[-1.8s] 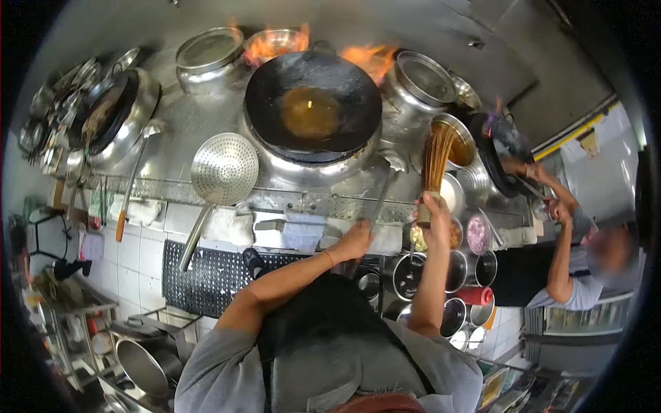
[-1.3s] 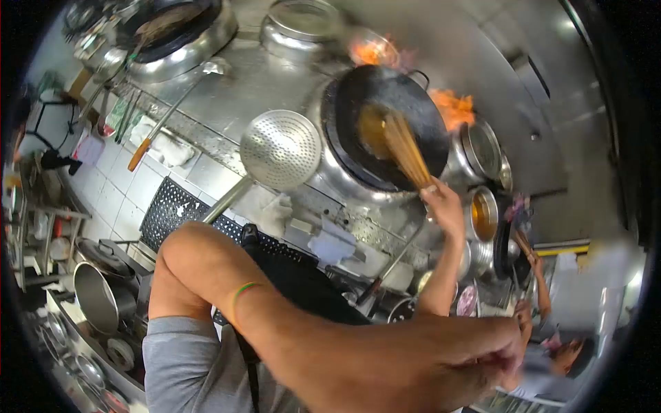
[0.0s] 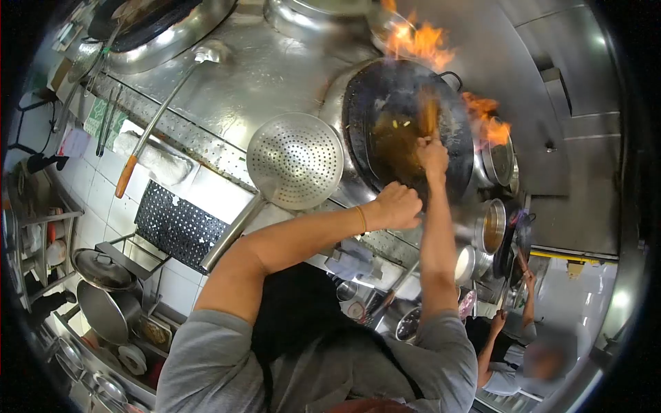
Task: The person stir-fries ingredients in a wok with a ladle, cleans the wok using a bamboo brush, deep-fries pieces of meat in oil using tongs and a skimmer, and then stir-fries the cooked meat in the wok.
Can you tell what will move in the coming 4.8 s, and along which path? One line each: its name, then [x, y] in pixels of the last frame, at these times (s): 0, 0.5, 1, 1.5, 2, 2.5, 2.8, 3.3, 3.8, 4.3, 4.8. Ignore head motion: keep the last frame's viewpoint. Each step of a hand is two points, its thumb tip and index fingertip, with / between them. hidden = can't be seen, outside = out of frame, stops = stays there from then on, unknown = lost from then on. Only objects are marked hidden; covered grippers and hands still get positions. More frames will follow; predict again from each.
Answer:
black wok: [418, 132] [416, 140] [417, 139] [417, 139] [418, 138] [417, 137] [419, 139] [419, 139] [420, 138] [421, 142] [418, 146]
bamboo wok brush: [429, 119] [443, 134] [428, 126] [409, 119] [429, 110] [439, 176] [421, 116] [466, 95] [447, 126] [417, 115] [518, 245]
left hand: [415, 218]/[404, 210] [416, 216]/[402, 216] [416, 216]/[402, 216] [417, 216]/[403, 215] [417, 215]/[403, 213] [418, 215]/[403, 211] [417, 216]/[402, 213] [417, 217]/[403, 214] [419, 216]/[405, 212] [408, 217]/[400, 213] [405, 235]/[392, 224]
right hand: [420, 141]/[429, 135] [439, 163]/[448, 155] [424, 153]/[434, 144] [411, 149]/[422, 133] [423, 137]/[437, 126] [451, 205]/[455, 188] [431, 144]/[438, 137] [452, 110]/[463, 110] [443, 142]/[460, 139] [423, 147]/[432, 136] [480, 279]/[497, 267]

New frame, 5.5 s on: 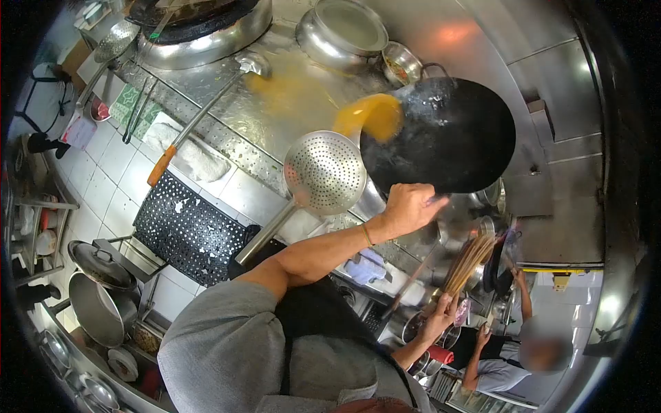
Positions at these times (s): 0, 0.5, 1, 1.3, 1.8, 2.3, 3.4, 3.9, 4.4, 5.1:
black wok: [438, 137] [417, 114] [418, 159] [428, 160] [424, 158] [423, 156] [425, 163] [429, 164] [432, 156] [432, 156]
bamboo wok brush: [466, 266] [478, 257] [494, 232] [411, 157] [403, 137] [416, 155] [414, 259] stops
left hand: [446, 202]/[423, 205] [442, 177]/[420, 186] [413, 235]/[409, 232] [420, 222]/[410, 220] [420, 219]/[409, 216] [422, 219]/[413, 216] [421, 220]/[412, 215] [416, 231]/[426, 214] [154, 320]/[147, 312] [157, 313]/[157, 311]
right hand: [448, 297]/[457, 290] [465, 284]/[466, 275] [491, 245]/[492, 232] [437, 197]/[440, 180] [415, 169]/[420, 160] [428, 186]/[431, 180] [400, 283]/[408, 281] [336, 269]/[335, 271] [326, 264]/[330, 262] [316, 280]/[322, 276]

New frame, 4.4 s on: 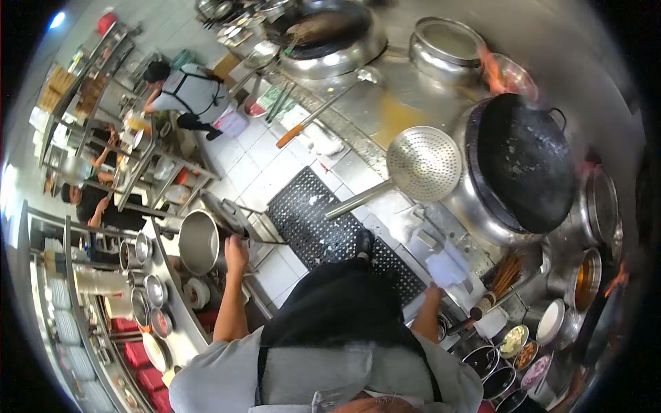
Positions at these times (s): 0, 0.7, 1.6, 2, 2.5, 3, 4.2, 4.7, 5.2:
green-handled mesh skimmer: [315, 28] [315, 28] [315, 28] [321, 9] [311, 24] [306, 14] [316, 30] [303, 31] [300, 37]
metal tongs: [280, 101] [280, 101] [280, 101] [280, 101] [280, 101] [280, 101] [280, 101] [288, 99] [298, 36]
left hand: [241, 246]/[239, 238] [251, 260]/[252, 260] [256, 202]/[256, 200] [234, 188]/[235, 189] [233, 136]/[234, 135] [237, 148]/[239, 148] [281, 52]/[283, 55] [256, 58]/[257, 57] [247, 69]/[252, 66]
right hand: [429, 283]/[434, 282] [411, 291]/[418, 290] [271, 70]/[282, 52] [319, 52]/[322, 44] [293, 49]/[296, 46] [285, 48]/[288, 45] [272, 65]/[271, 71] [281, 105]/[289, 104] [299, 45]/[304, 32]

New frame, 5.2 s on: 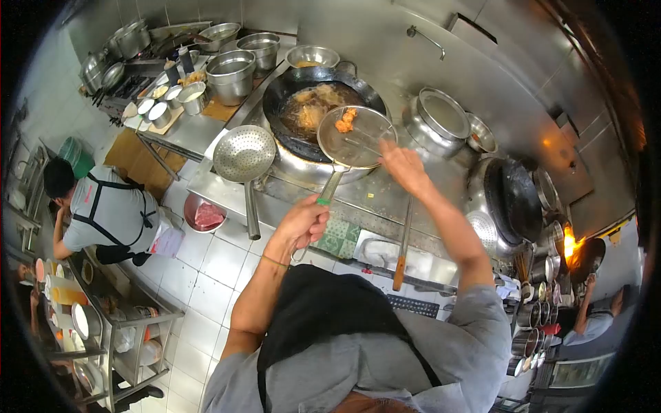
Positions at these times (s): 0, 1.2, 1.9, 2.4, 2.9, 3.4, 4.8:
green-handled mesh skimmer: [356, 137] [326, 109] [330, 109] [332, 113] [327, 115] [332, 105] [299, 66]
metal tongs: [370, 142] [394, 133] [382, 137] [388, 122] [377, 126] [382, 127] [405, 181]
clump of fried meat: [346, 121] [369, 119] [370, 128] [376, 114] [367, 127] [367, 128] hidden
left hand: [328, 207]/[331, 200] [321, 186]/[322, 179] [321, 175]/[322, 166] [323, 180]/[325, 170] [323, 179]/[324, 170] [325, 170]/[327, 164] [293, 116]/[291, 119]
right hand: [384, 159]/[386, 139] [398, 133]/[398, 141] [389, 148]/[394, 144] [390, 130]/[398, 130] [390, 135]/[391, 126] [395, 129]/[394, 125] [407, 202]/[410, 192]

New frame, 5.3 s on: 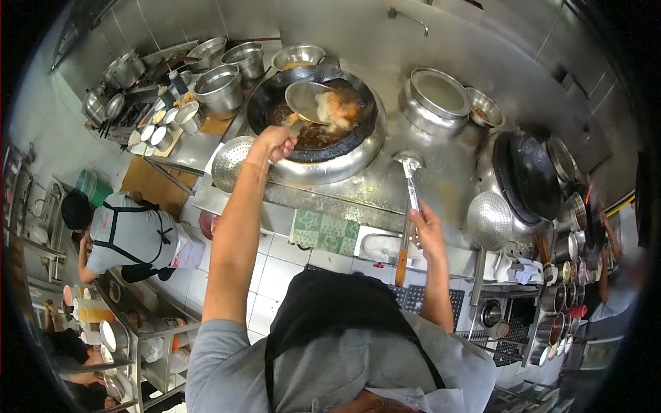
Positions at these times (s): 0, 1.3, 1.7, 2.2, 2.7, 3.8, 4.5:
green-handled mesh skimmer: [311, 102] [315, 107] [302, 90] [270, 76] [329, 74] [326, 89] [300, 84]
metal tongs: [412, 193] [355, 116] [371, 113] [375, 209] [341, 240] [341, 231] [341, 231]
perforated steel strainer ladle: [236, 164] [236, 164] [236, 164] [236, 164] [236, 164] [235, 165] [217, 155]
clump of fried meat: [336, 108] [337, 115] [351, 113] hidden hidden hidden hidden
left hand: [295, 135]/[291, 138] [295, 180]/[301, 170] [284, 164]/[286, 158] [267, 155]/[271, 157] [331, 164]/[336, 157] [253, 224]/[253, 226] [236, 234]/[237, 231]
right hand: [411, 212]/[414, 202] [362, 126]/[368, 120] [378, 128]/[386, 121] [374, 228]/[377, 213] [338, 228]/[343, 228] [358, 141]/[360, 151] [346, 147]/[342, 139]

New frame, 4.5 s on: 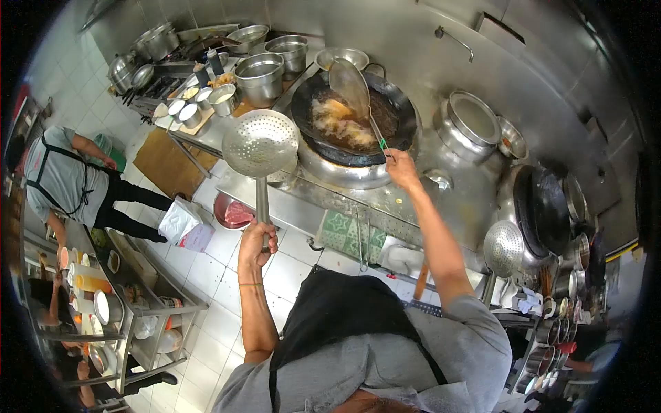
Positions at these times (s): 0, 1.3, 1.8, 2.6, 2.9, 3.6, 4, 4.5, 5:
green-handled mesh skimmer: [349, 87] [345, 67] [379, 84] [355, 117] stops
perforated steel strainer ladle: [260, 142] [262, 142] [264, 154] [268, 160] [255, 172] outside hidden hidden hidden
golden fried meat slab: [336, 108] [271, 143] [271, 164] [274, 167] [260, 171] outside hidden hidden hidden
left hand: [269, 226]/[269, 223] [271, 209]/[270, 209] [275, 214]/[285, 219] [303, 201]/[303, 208] [302, 229]/[302, 233] outside outside outside [305, 393]/[293, 385]
right hand: [388, 157]/[385, 149] [380, 158]/[378, 150] [408, 169]/[412, 156] [427, 163]/[426, 154] [408, 170]/[406, 160] [326, 333]/[316, 321] [327, 343]/[318, 338] [358, 305]/[352, 298] [372, 191]/[380, 158]

